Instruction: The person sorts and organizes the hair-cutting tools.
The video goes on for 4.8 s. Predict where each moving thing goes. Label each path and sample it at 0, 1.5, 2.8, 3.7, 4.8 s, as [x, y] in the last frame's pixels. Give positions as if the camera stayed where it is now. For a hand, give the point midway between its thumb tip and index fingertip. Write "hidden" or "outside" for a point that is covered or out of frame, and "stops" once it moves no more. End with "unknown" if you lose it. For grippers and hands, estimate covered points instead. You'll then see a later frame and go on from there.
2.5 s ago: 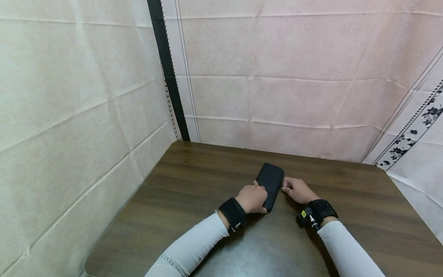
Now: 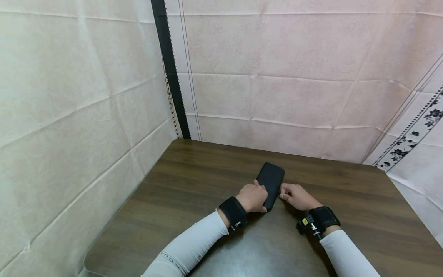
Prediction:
left hand: [265, 200] [264, 199] [270, 198] [274, 199] [274, 199]
right hand: [280, 196] [279, 201] [286, 192] [290, 190] [292, 194]

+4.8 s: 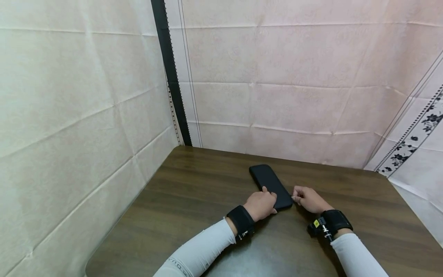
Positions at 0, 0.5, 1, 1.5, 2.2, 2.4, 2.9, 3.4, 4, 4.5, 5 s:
black zippered tool case: [271, 186] [270, 186] [270, 186] [270, 186] [271, 186] [271, 186] [270, 186] [271, 186] [272, 188] [272, 189] [265, 196]
left hand: [274, 204] [274, 203] [274, 203] [274, 204] [274, 203] [274, 203] [274, 203] [274, 203] [275, 194] [276, 195] [274, 200]
right hand: [293, 199] [293, 200] [293, 202] [294, 203] stops

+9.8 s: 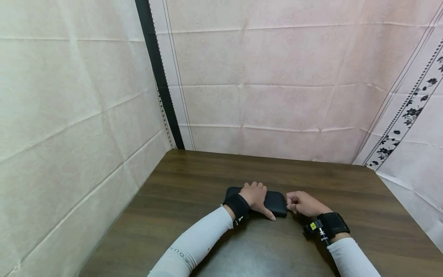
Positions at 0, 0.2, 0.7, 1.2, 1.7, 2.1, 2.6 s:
right hand: [287, 208] [288, 209] [288, 210] [288, 211] [290, 213] [290, 216] [288, 218]

